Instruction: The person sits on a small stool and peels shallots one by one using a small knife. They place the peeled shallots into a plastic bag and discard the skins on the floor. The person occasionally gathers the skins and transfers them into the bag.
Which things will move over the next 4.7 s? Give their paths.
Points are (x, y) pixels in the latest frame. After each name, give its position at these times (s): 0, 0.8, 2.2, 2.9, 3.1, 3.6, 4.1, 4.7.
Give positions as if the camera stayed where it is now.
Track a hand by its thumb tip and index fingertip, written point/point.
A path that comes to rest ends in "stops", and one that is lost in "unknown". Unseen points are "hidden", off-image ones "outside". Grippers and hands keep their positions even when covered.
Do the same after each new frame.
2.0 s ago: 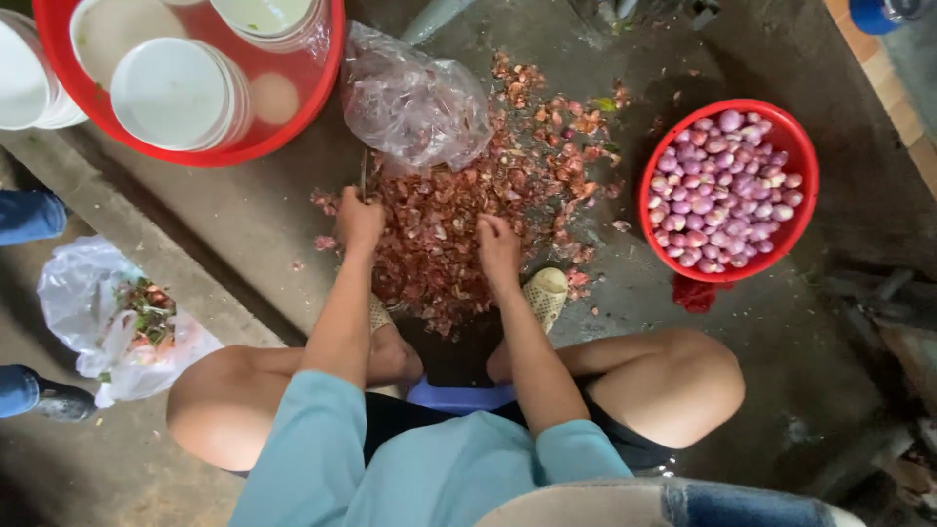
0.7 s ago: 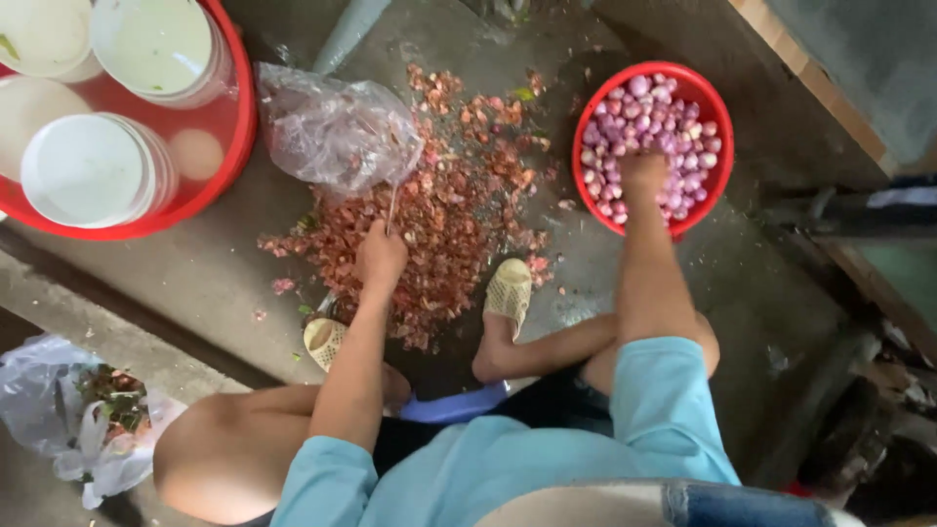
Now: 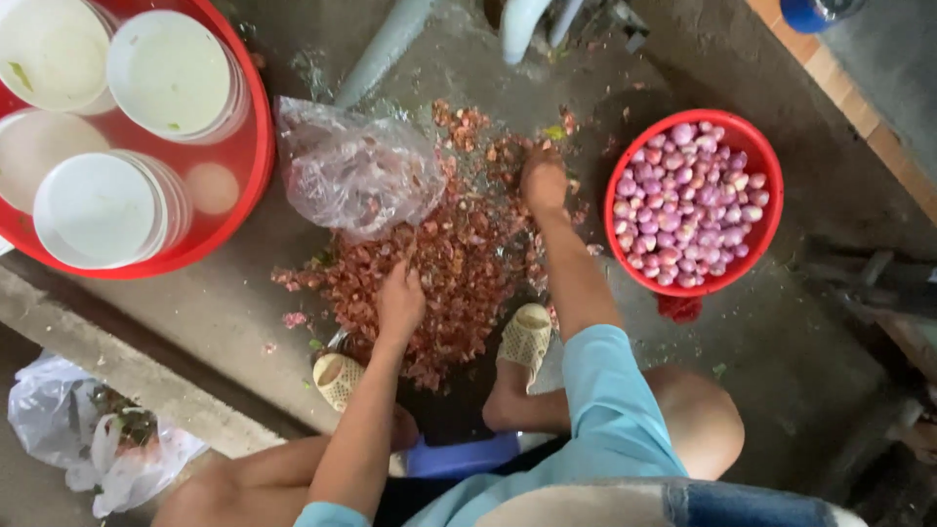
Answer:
small knife with yellow handle: (408, 256) (481, 298) (470, 282) (402, 269) (378, 273) (390, 277) (444, 284) (459, 281)
small shallot: hidden (491, 273) (471, 274) (616, 216) (658, 186) hidden hidden hidden
small shallot: hidden hidden hidden hidden hidden hidden (453, 265) (464, 282)
left hand: (414, 274)/(413, 263) (471, 323)/(466, 278) (461, 306)/(456, 267) (401, 287)/(400, 278) (402, 289)/(394, 289) (395, 289)/(403, 287) (441, 291)/(437, 258) (452, 296)/(457, 271)
right hand: (527, 169)/(531, 156) (497, 265)/(492, 258) (480, 270)/(472, 263) (612, 214)/(611, 213) (646, 171)/(661, 181) (498, 185)/(509, 165) (469, 259)/(462, 247) (471, 285)/(461, 274)

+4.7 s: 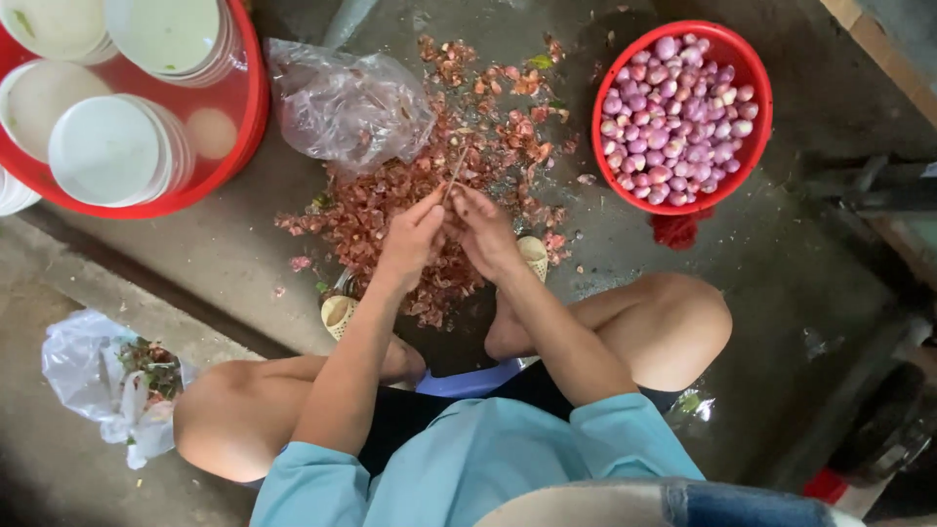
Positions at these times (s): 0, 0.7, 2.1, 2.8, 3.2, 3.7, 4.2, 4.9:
small knife with yellow handle: (445, 193) (437, 197) (435, 185) (450, 189) (444, 208) (437, 230) stops
left hand: (439, 207)/(443, 185) (435, 207)/(439, 185) (441, 206)/(437, 175) (445, 209)/(444, 185) (422, 207)/(413, 186) (438, 205)/(436, 176) (438, 209)/(439, 181) (436, 209)/(440, 185)
right hand: (457, 197)/(448, 189) (464, 187)/(453, 173) (460, 193)/(458, 172) (455, 197)/(456, 188) (449, 202)/(450, 188) (460, 189)/(457, 172) stops

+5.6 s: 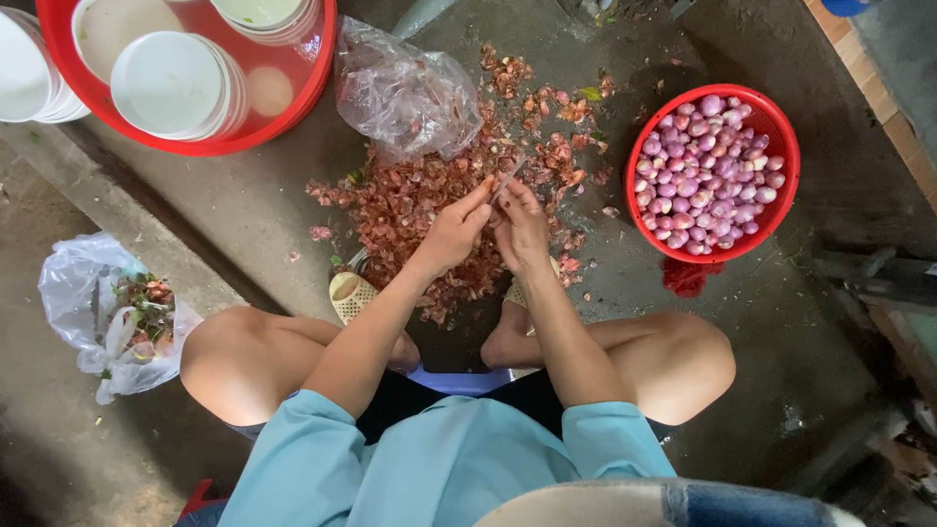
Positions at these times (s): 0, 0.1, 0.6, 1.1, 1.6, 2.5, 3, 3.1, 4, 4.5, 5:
small knife with yellow handle: (495, 190) (494, 192) (479, 190) (482, 199) (482, 195) (483, 194) (450, 178) (465, 188) (473, 182) (495, 196) (457, 188)
left hand: (486, 206)/(491, 182) (488, 205)/(494, 181) (472, 197)/(478, 180) (483, 205)/(489, 181) (478, 201)/(485, 187) (476, 201)/(484, 186) (450, 187)/(453, 168) (460, 194)/(460, 174) (467, 197)/(474, 176) (487, 209)/(495, 185) (454, 202)/(453, 170)

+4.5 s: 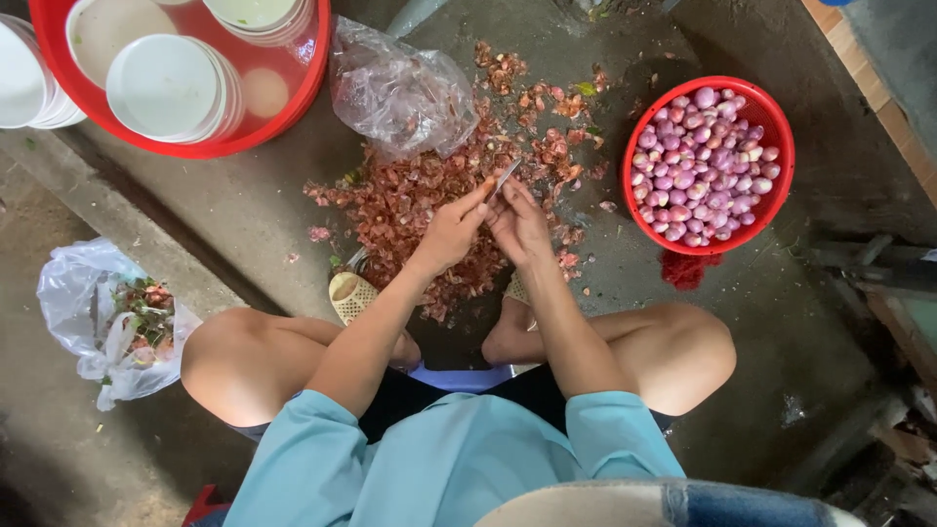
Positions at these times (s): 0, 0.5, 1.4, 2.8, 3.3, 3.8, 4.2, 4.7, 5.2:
small knife with yellow handle: (492, 192) (453, 185) (429, 212) (756, 205) stops
clear plastic bag: (403, 94) (403, 94) (403, 94) (403, 94) (413, 97) (454, 52) (492, 49) (559, 110) (565, 104)
pile of shallot skins: (432, 214) (432, 214) (432, 214) (432, 214) (432, 214) (432, 214) (432, 214) (432, 214) (458, 185)
left hand: (484, 206)/(492, 182) (451, 199)/(449, 167) (427, 229)/(416, 224) (345, 171)/(343, 167) (413, 130)/(365, 100) (463, 84)/(469, 70) (333, 134)/(313, 101) (357, 174)/(332, 171) (493, 232)/(463, 183)
right hand: (505, 185)/(499, 173) (511, 183)/(504, 169) (670, 167)/(674, 167) (723, 234)/(742, 231) (551, 197)/(557, 178) (500, 67)/(493, 48) outside (608, 134)/(641, 117) (557, 179)/(557, 182)

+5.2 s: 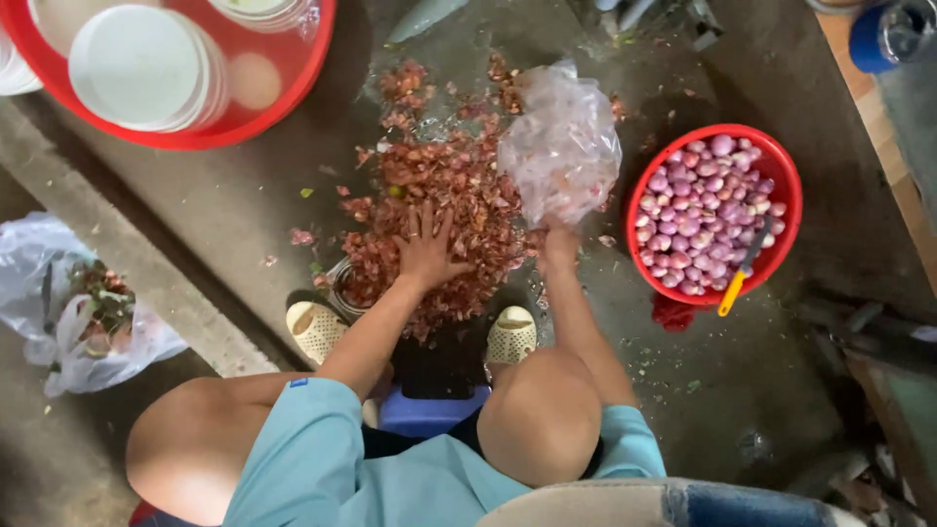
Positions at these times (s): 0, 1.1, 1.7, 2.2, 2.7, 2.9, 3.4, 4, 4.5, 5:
clear plastic bag: (561, 143) (545, 196) (538, 154) (564, 125) (553, 128) (551, 138) (533, 129) (545, 147) (562, 145) (562, 145)
pile of shallot skins: (439, 220) (458, 260) (458, 260) (458, 260) (436, 221) (436, 218) (442, 235) stops
left hand: (473, 266)/(447, 211) (469, 187)/(444, 166) (513, 105)/(500, 115) (551, 77)/(553, 71) (479, 269)/(438, 218) (460, 265)/(446, 219) (448, 227)/(444, 209) (561, 130)/(534, 112) (342, 204)/(315, 193) (373, 263)/(343, 258)
right hand: (544, 218)/(544, 220) (633, 219)/(622, 214) (625, 220)/(604, 244) (651, 172)/(629, 170) (604, 176)/(573, 185) (606, 182)/(579, 193) (586, 187)/(573, 211) (599, 210)/(576, 233) (575, 255)/(588, 253) (455, 343)/(456, 284)

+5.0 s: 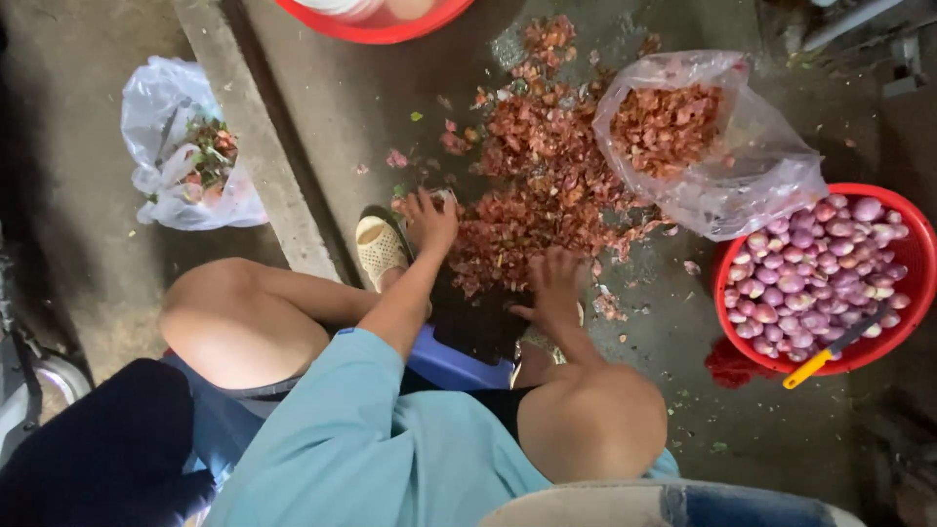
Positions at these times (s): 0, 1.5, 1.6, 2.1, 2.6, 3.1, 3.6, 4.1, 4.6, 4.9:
clear plastic bag: (706, 143) (706, 143) (706, 143) (706, 143) (706, 143) (702, 144) (699, 139) (677, 148) (740, 118) (773, 99)
pile of shallot skins: (539, 190) (561, 179) (572, 184) (598, 187) (781, 96) (698, 146) (715, 157) (678, 157) (724, 114) (759, 93)
left hand: (461, 198)/(435, 182) (546, 96)/(517, 93) (586, 121)/(563, 110) (593, 185)/(576, 172) (761, 133)/(757, 94) (626, 103)/(634, 52) (551, 60)/(570, 40) (574, 163)/(579, 152) outside outside
right hand: (510, 302)/(534, 246) (602, 203)/(628, 218) (605, 194)/(617, 215) (618, 153)/(593, 156) (799, 114)/(774, 115) (743, 166)/(775, 163) (675, 226)/(648, 220) (766, 200)/(764, 204) (823, 240)/(805, 266) (881, 224)/(851, 233)

